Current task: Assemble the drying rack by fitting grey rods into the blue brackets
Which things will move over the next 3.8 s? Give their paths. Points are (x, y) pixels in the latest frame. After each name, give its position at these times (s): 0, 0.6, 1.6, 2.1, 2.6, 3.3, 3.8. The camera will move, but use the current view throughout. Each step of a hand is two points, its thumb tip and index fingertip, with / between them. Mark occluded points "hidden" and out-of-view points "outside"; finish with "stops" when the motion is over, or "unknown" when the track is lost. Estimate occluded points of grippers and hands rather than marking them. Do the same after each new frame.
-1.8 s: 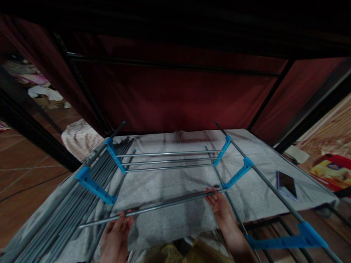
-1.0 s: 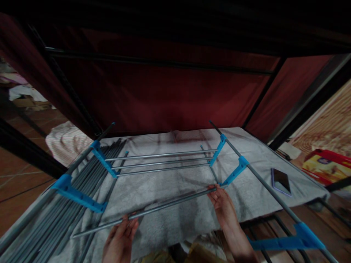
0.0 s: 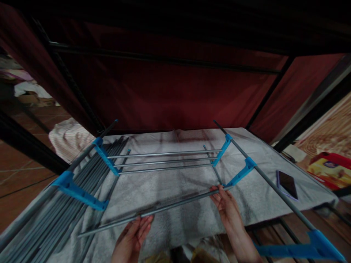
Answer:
grey metal rod: (163, 208) (166, 214) (179, 208) (177, 209) (163, 217) (172, 215) (172, 214)
left hand: (142, 221)/(142, 218) (165, 227)/(166, 212) (160, 231)/(161, 221) (158, 228)/(158, 222) (155, 227)/(157, 222) (147, 226)/(154, 217) (152, 222)/(158, 214)
right hand: (220, 188)/(220, 189) (222, 188)/(222, 191) (224, 172)/(221, 174) (216, 174)/(214, 175) (205, 190)/(206, 192) (211, 202)/(210, 204) (207, 205)/(209, 205)

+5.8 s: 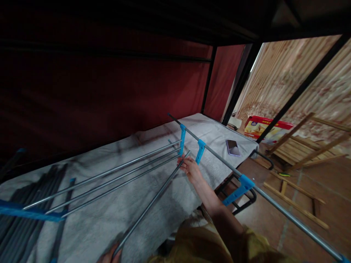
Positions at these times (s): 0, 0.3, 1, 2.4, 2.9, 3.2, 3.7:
grey metal rod: (155, 199) (153, 198) (147, 213) (104, 242) (114, 230) (103, 233) (88, 242)
right hand: (182, 158)/(184, 158) (181, 150)/(185, 153) (177, 167)/(178, 166) (184, 192)/(184, 187) (184, 193)/(184, 188) (180, 195)/(181, 191) (179, 197)/(180, 195)

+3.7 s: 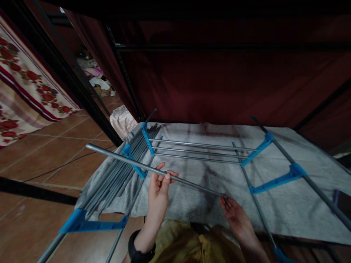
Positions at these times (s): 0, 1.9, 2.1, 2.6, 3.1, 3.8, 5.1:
grey metal rod: (167, 175) (172, 140) (177, 140) (198, 163) (192, 181) (194, 188) (194, 188)
left hand: (170, 174)/(164, 165) (197, 191)/(195, 183) (193, 190)/(193, 182) (178, 189)/(181, 185) (166, 195)/(172, 189) (166, 199)/(174, 191) (170, 195)/(173, 189)

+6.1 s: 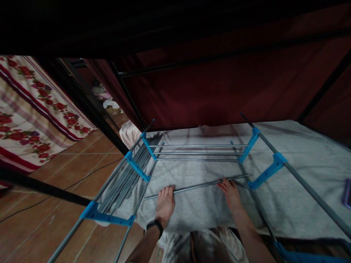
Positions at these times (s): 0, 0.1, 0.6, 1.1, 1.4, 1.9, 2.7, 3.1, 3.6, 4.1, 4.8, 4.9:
left hand: (170, 195)/(174, 188) (170, 195)/(174, 187) (170, 196)/(175, 188) (170, 195)/(175, 188) (170, 196)/(175, 189) (169, 195)/(174, 189) (170, 195)/(174, 189) (169, 196)/(174, 189) (169, 196)/(174, 189) (168, 197)/(175, 190) (175, 189)/(183, 184) (178, 190)/(186, 185)
right hand: (223, 179)/(225, 181) (223, 179)/(225, 181) (223, 179)/(225, 182) (223, 179)/(225, 182) (223, 180)/(225, 182) (222, 179)/(225, 182) (222, 178)/(224, 181) (223, 179)/(224, 181) (223, 179)/(224, 180) (224, 179)/(226, 180) (232, 178)/(234, 182) (233, 179)/(234, 182)

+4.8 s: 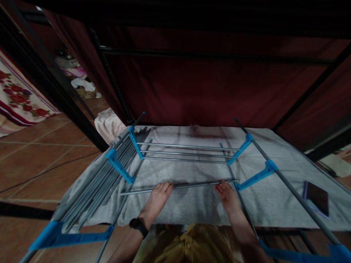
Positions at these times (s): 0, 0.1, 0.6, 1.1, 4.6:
grey metal rod: (180, 186) (181, 187) (178, 191) (175, 192) (167, 192)
left hand: (164, 193)/(173, 187) (168, 193)/(176, 188) (166, 197)/(173, 193) (161, 201)/(166, 195) (162, 197)/(161, 196)
right hand: (222, 181)/(223, 184) (223, 182)/(224, 185) (225, 180)/(225, 180) (227, 176)/(230, 178) (224, 182)/(224, 180)

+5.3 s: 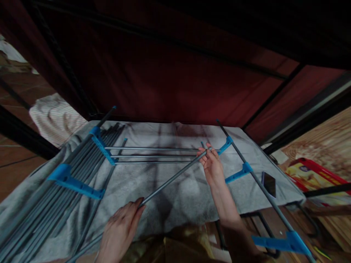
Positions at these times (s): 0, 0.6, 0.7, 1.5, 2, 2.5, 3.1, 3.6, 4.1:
grey metal rod: (159, 190) (142, 122) (125, 125) (144, 180) (146, 181) (159, 171) (161, 163) (165, 157) (165, 156)
left hand: (143, 213)/(144, 202) (144, 173)/(143, 170) (143, 172)/(142, 169) (114, 177)/(114, 176) (107, 183)/(104, 187) (127, 170)/(122, 175) (128, 165)/(125, 170) (131, 162)/(128, 169) (129, 160)/(129, 165)
right hand: (208, 150)/(208, 145) (175, 175)/(171, 168) (169, 185)/(165, 174) (201, 181)/(198, 177) (209, 172)/(213, 168) (219, 164)/(221, 166) (221, 150)/(221, 152) (223, 141)/(219, 142) (223, 142)/(221, 143)

